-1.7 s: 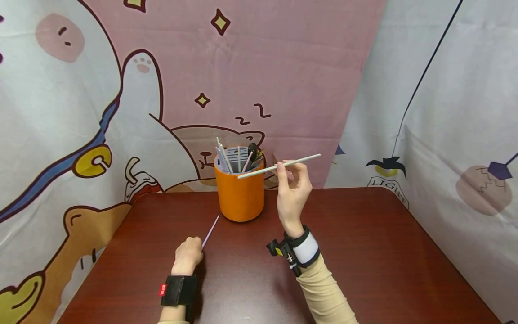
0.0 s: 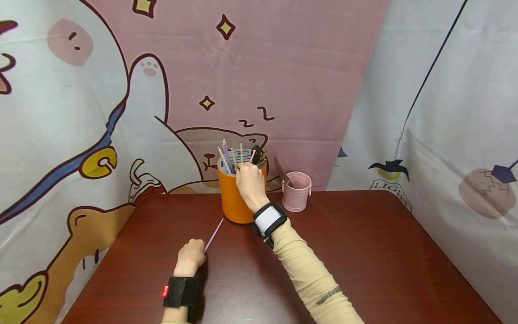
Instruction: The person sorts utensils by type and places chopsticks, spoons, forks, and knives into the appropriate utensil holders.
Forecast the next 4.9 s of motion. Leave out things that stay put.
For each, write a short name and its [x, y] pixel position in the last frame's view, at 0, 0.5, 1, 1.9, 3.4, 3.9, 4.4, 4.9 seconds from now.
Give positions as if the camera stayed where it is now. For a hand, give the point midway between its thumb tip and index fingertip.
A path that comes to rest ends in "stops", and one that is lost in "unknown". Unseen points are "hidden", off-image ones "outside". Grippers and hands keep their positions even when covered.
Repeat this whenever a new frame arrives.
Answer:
purple chopstick: [213, 237] [213, 236] [215, 235] [225, 220] [251, 209] [253, 207] [273, 198] [283, 159]
left hand: [198, 260] [199, 260] [200, 262] [210, 246] [235, 234] [237, 232] [228, 216] [223, 183]
right hand: [234, 167] [235, 172] [253, 203] [252, 213] [243, 217] [245, 214] [273, 195] [282, 156]

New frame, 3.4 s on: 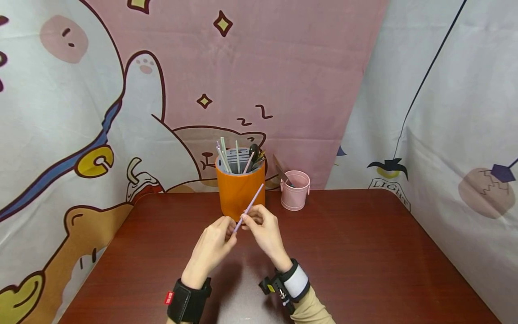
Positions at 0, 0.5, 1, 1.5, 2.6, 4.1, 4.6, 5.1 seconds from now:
purple chopstick: [248, 209] [251, 206] [270, 198] [281, 158] [241, 151] hidden [234, 166] [234, 166]
left hand: [233, 234] [235, 232] [225, 216] [221, 182] [223, 174] stops
right hand: [240, 216] [243, 213] [271, 194] [280, 156] [237, 154] [234, 169] [270, 195] [287, 202]

